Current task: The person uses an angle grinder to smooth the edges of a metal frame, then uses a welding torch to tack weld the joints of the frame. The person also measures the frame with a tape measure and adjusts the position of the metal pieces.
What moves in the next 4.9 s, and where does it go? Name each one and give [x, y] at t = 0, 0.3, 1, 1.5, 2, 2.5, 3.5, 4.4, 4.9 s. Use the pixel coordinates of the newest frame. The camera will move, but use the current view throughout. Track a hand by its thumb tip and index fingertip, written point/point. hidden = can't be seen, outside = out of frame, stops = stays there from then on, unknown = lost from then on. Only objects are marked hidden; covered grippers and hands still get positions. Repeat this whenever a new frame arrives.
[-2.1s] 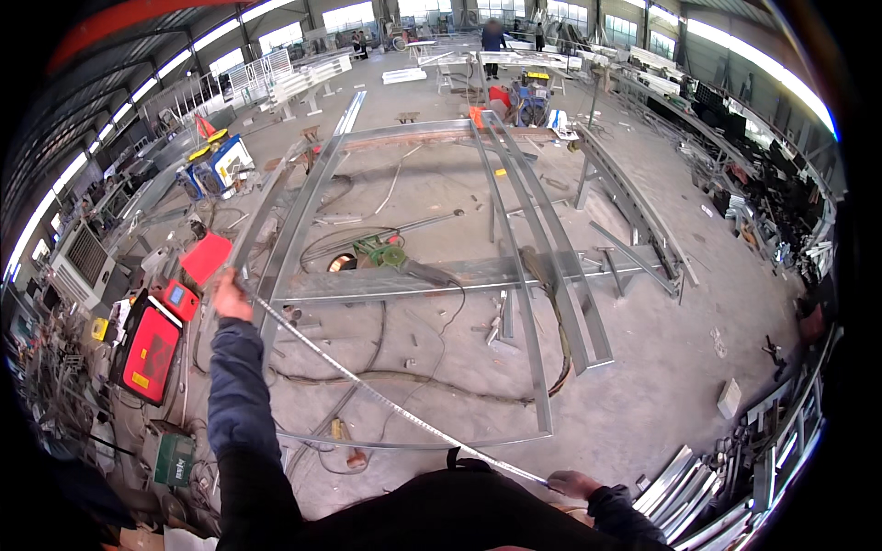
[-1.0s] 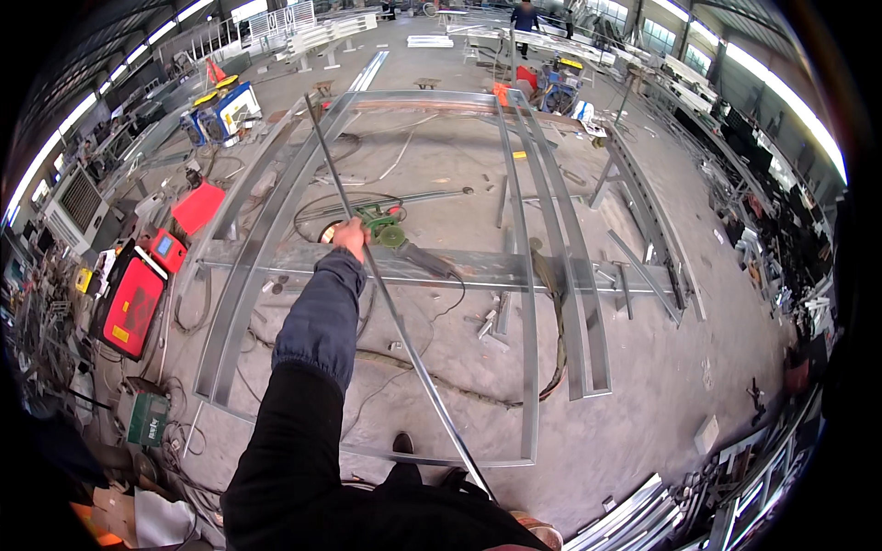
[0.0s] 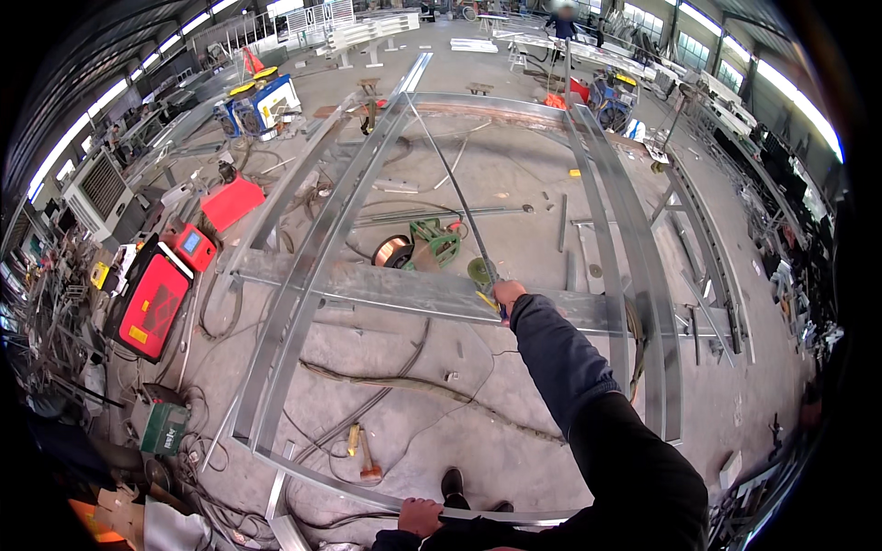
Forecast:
tape measure with long metal blade: [464, 207] [482, 211] [478, 215] [477, 217] [482, 217] [487, 217] [483, 220] [494, 213] [494, 216]
right hand: [501, 308]/[497, 297] [504, 316]/[504, 306] [526, 314]/[519, 302] [525, 318]/[521, 305] [527, 318]/[526, 307] [525, 309]/[525, 306] [531, 325]/[526, 311] [541, 314]/[535, 299] [537, 304]/[537, 297]

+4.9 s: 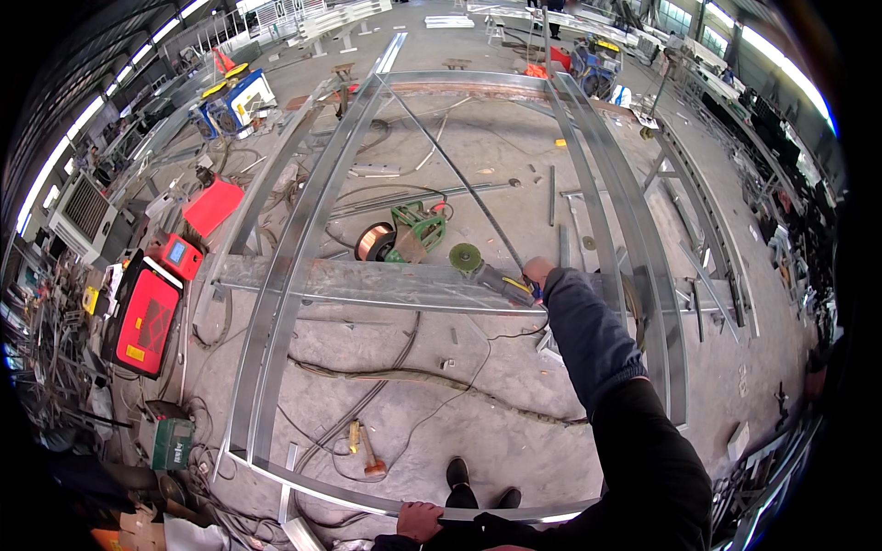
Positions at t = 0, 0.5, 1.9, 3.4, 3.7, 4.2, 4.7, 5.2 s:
tape measure with long metal blade: [475, 197] [473, 194] [495, 186] [570, 392] [577, 397] stops
left hand: [441, 524]/[440, 513] [442, 523]/[440, 514] [445, 521]/[444, 512] [463, 519]/[460, 506] [479, 515]/[474, 504] stops
right hand: [529, 288]/[529, 280] [526, 285]/[528, 282] [539, 299]/[533, 284] [617, 520]/[614, 520] stops

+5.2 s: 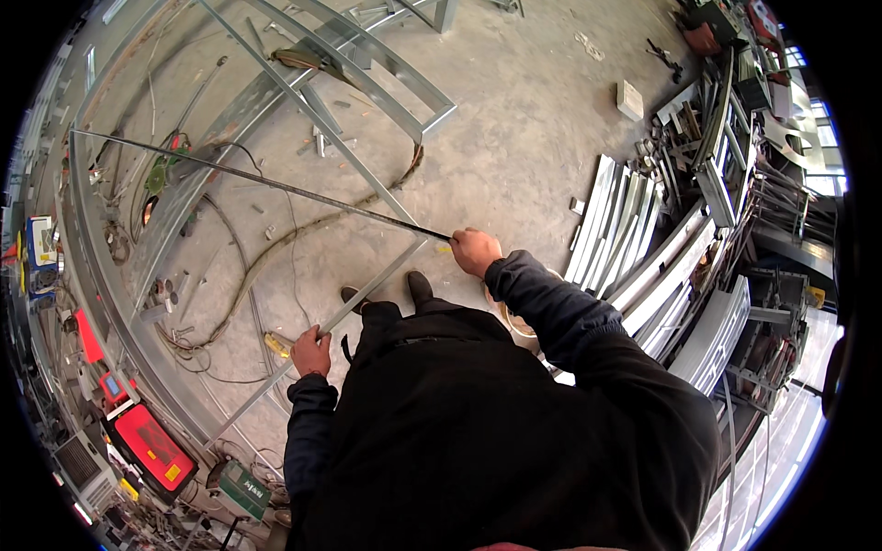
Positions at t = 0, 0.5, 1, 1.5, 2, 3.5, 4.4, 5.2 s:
tape measure with long metal blade: [278, 186] [279, 186] [280, 186] [279, 185] [278, 187] [199, 312] [191, 359] [160, 329]
left hand: [328, 336]/[317, 327] [328, 336]/[317, 327] [329, 336]/[318, 327] [329, 335]/[317, 328] [329, 335]/[317, 328] [258, 367]/[258, 356] [265, 488]/[273, 486] [256, 494]/[259, 484]
right hand: [454, 241]/[457, 244] [454, 241]/[457, 244] [454, 241]/[458, 243] [454, 240]/[458, 244] [454, 241]/[457, 244] [229, 373]/[251, 337] [148, 246]/[151, 245] [141, 297]/[143, 303]

